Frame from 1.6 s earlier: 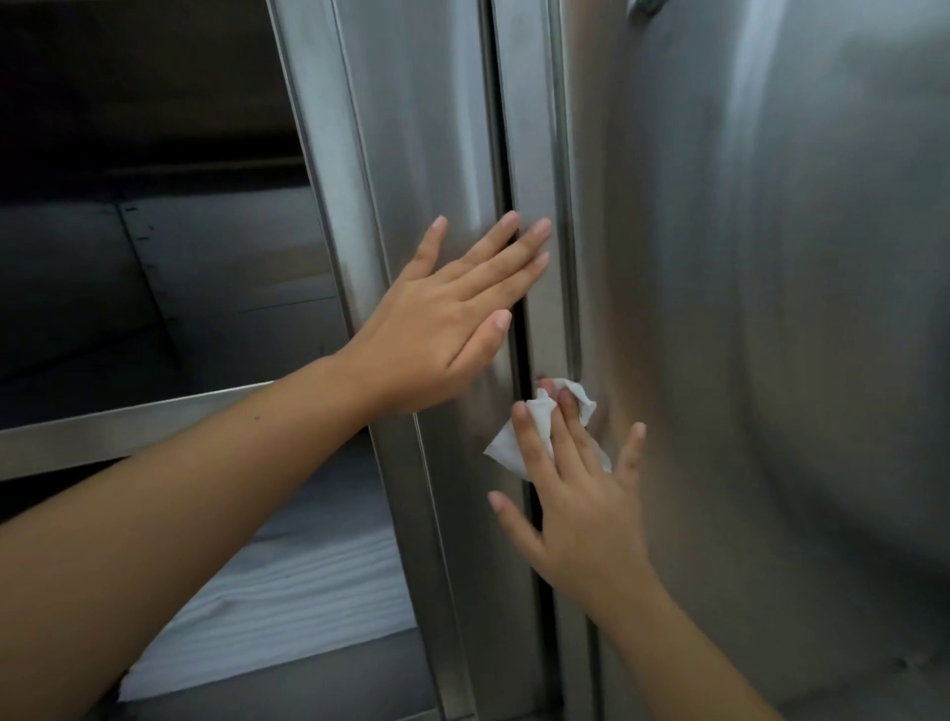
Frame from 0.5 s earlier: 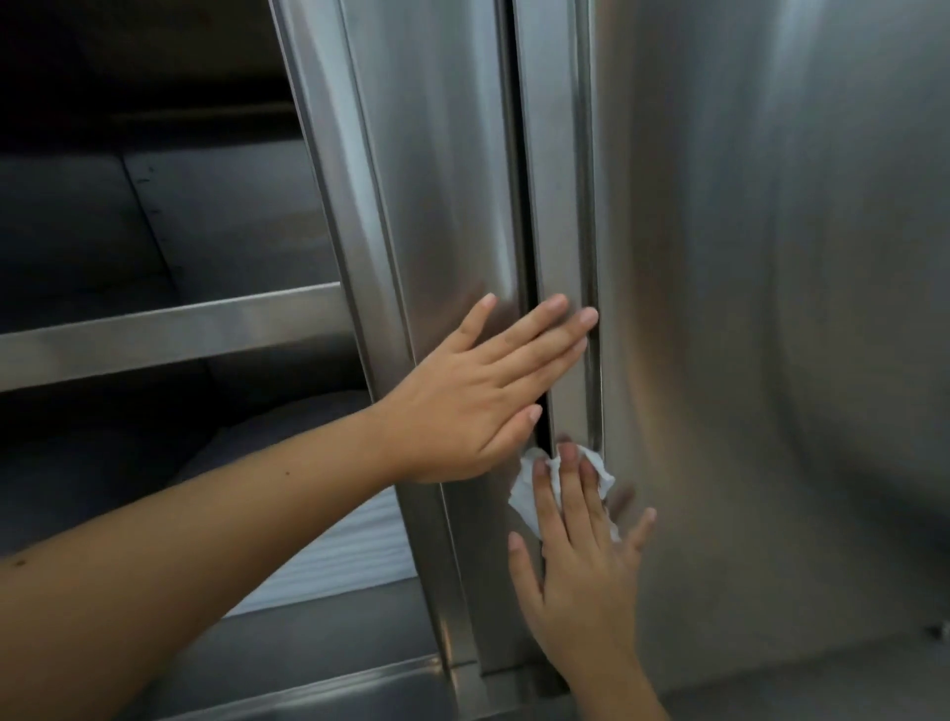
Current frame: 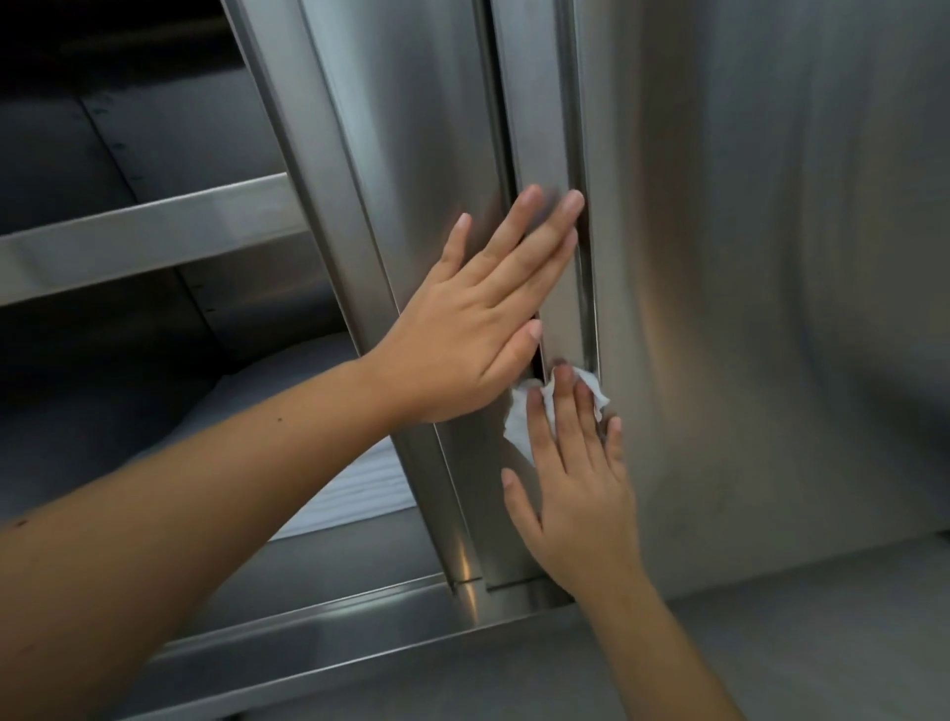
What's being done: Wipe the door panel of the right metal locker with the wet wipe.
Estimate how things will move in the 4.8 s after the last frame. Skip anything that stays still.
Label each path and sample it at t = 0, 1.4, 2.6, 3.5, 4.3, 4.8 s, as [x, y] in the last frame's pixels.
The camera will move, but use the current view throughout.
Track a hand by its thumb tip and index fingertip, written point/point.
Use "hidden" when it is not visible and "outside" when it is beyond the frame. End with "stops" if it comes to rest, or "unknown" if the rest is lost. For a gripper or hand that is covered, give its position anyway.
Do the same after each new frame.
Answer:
white wet wipe: [552, 413] [567, 542] [564, 539] [573, 601] [589, 643] [571, 534]
left hand: [535, 306]/[561, 213] [539, 407]/[567, 331] [543, 408]/[564, 330] [542, 406]/[566, 332] [541, 412]/[569, 335] [534, 412]/[557, 332]
right hand: [509, 456]/[542, 372] [544, 586]/[553, 513] [541, 580]/[557, 508] [556, 618]/[565, 554] [580, 711]/[583, 611] [538, 587]/[556, 491]

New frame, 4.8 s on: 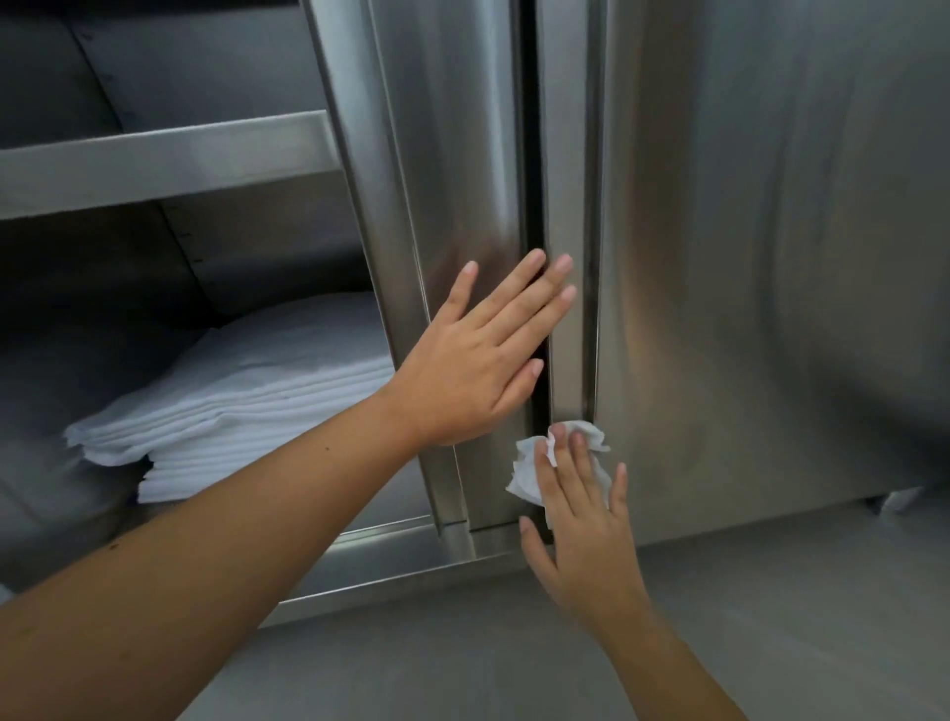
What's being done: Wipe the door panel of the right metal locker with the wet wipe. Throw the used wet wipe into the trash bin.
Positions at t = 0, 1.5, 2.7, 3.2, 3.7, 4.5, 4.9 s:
white wet wipe: [557, 465] outside hidden hidden hidden hidden hidden
left hand: [536, 348]/[561, 277] outside unknown
right hand: [524, 512]/[546, 427] outside unknown

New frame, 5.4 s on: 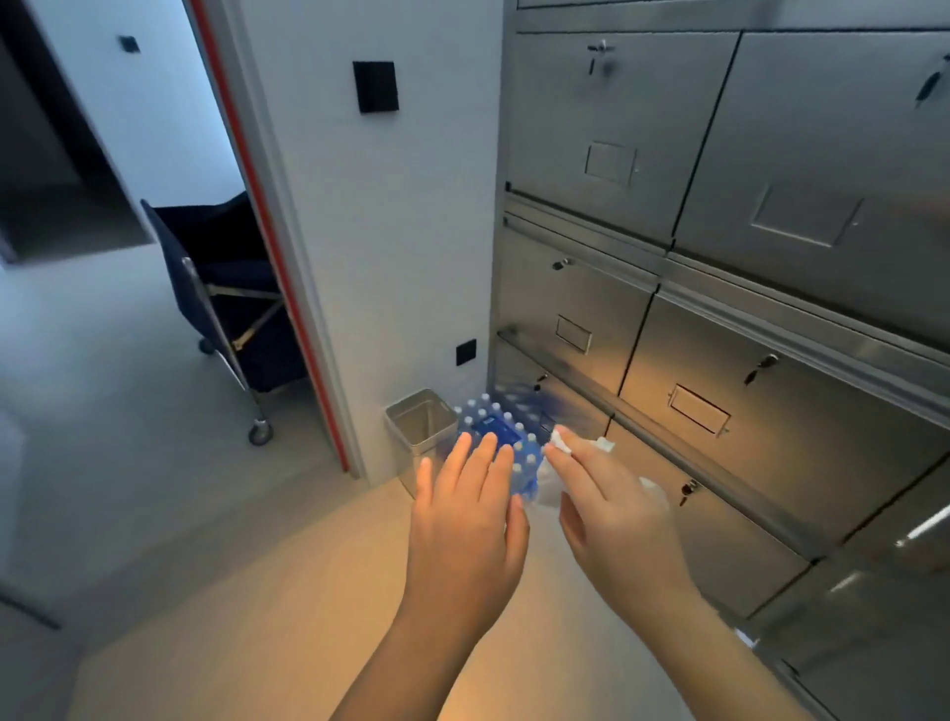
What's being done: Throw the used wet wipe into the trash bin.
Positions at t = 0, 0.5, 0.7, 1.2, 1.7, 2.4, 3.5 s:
white wet wipe: [567, 464] [566, 315] [541, 313] [462, 270] [415, 258] [414, 297] [419, 367]
left hand: [513, 484]/[506, 458] [520, 336]/[508, 326] [507, 324]/[495, 318] [429, 279]/[423, 277] [385, 259]/[378, 256] [395, 287]/[384, 283] [399, 344]/[388, 343]
right hand: [554, 496]/[556, 449] [559, 311]/[540, 316] [531, 340]/[523, 295] [465, 273]/[447, 263] [420, 263]/[406, 249] [423, 307]/[408, 290] [420, 357]/[410, 347]

